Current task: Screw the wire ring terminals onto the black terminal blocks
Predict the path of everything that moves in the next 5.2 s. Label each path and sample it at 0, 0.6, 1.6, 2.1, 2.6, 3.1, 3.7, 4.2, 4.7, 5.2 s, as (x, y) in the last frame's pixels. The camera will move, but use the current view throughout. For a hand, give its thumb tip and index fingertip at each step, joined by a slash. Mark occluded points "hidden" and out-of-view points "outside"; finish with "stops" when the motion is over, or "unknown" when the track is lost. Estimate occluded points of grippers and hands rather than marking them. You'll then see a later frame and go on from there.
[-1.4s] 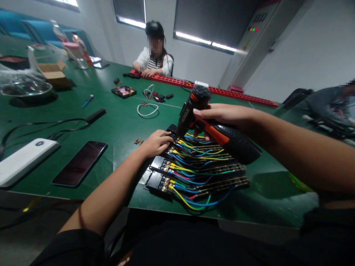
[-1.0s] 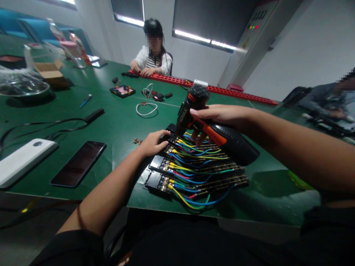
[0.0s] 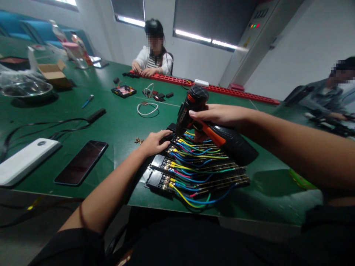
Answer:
black and orange cordless drill: (210, 132) (210, 131) (219, 125) (217, 125) (220, 126) (223, 125) (221, 127) (219, 127) (213, 129) (213, 128)
left hand: (169, 143)/(172, 133) (169, 143)/(172, 133) (167, 142)/(175, 142) (167, 141)/(175, 142) (168, 141)/(175, 140) (170, 142)/(177, 138) (170, 142)/(178, 138) (171, 143)/(178, 138) (172, 143)/(176, 134) (171, 139)/(174, 135)
right hand: (186, 116)/(184, 123) (186, 114)/(185, 125) (199, 107)/(194, 115) (198, 109)/(193, 117) (200, 109)/(195, 117) (204, 108)/(198, 115) (202, 110)/(198, 118) (199, 111)/(196, 119) (189, 114)/(189, 120) (190, 113)/(190, 122)

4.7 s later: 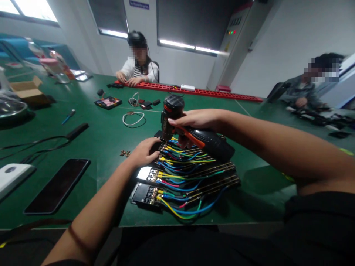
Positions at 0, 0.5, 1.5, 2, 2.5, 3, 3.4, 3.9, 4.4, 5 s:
black and orange cordless drill: (191, 136) (191, 135) (190, 131) (187, 131) (225, 120) (269, 168) (277, 161) (225, 120) (198, 123) (196, 124)
left hand: (159, 152)/(162, 142) (157, 148)/(160, 143) (155, 148)/(160, 143) (156, 148)/(160, 143) (156, 148)/(160, 143) (156, 149)/(160, 143) (161, 141)/(163, 137) (163, 141)/(168, 136) stops
right hand: (166, 124)/(167, 130) (166, 122)/(169, 131) (165, 120)/(169, 128) (164, 118)/(165, 126) (212, 100)/(195, 112) (283, 161)/(259, 157) (290, 152)/(266, 151) (210, 101)/(201, 112) (181, 110)/(180, 116) (178, 111)/(179, 119)

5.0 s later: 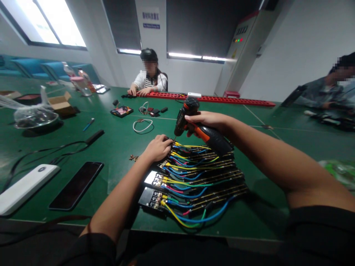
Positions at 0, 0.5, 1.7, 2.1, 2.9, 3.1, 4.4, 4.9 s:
black and orange cordless drill: (200, 131) (200, 130) (195, 127) (194, 125) (190, 123) (189, 123) (194, 126) (193, 126)
right hand: (182, 119)/(183, 126) (184, 119)/(183, 125) (179, 116)/(180, 126) (176, 119)/(179, 127) (171, 116)/(174, 127) (171, 115)/(174, 125) (175, 118)/(176, 124) (175, 119)/(177, 125)

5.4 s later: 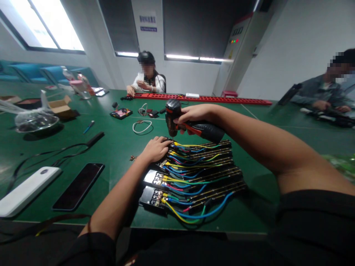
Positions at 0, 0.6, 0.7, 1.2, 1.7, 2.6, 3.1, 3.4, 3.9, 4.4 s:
black and orange cordless drill: (190, 126) (186, 126) (186, 126) (195, 130) (207, 141) (210, 147) (210, 147) (211, 148) (208, 150) (205, 150)
right hand: (174, 125)/(174, 126) (169, 117)/(170, 120) (169, 116)/(170, 119) (178, 119)/(179, 123) (190, 129)/(189, 129) (198, 135)/(193, 133) (197, 135)/(192, 133) (199, 135)/(193, 134) (196, 139)/(193, 136) (190, 141)/(188, 136)

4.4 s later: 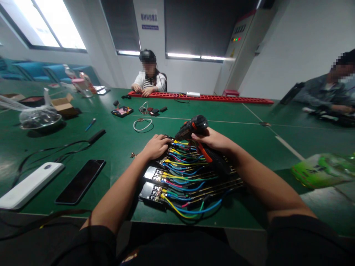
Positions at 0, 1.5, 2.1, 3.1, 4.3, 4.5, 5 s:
black and orange cordless drill: (204, 147) (202, 137) (206, 156) (200, 160) (185, 117) (182, 116) (185, 113)
right hand: (189, 137)/(187, 134) (187, 125)/(185, 126) (196, 149)/(197, 146) (189, 158)/(187, 140) (166, 114)/(170, 120) (163, 114)/(168, 121) (166, 112)/(169, 119)

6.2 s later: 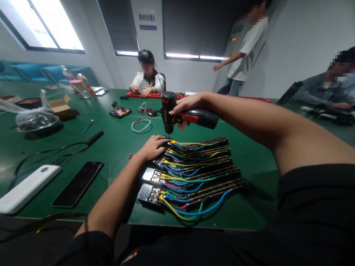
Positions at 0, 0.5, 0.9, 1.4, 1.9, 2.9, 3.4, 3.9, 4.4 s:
black and orange cordless drill: (187, 117) (187, 117) (185, 114) (189, 117) (187, 118) (186, 120) (187, 122) (193, 120) (201, 125)
right hand: (172, 114)/(173, 118) (170, 114)/(172, 123) (168, 108)/(171, 119) (171, 111)/(175, 121) (166, 111)/(171, 123) (166, 114)/(166, 120) (167, 114)/(168, 123) (174, 110)/(172, 118) (181, 112)/(179, 119)

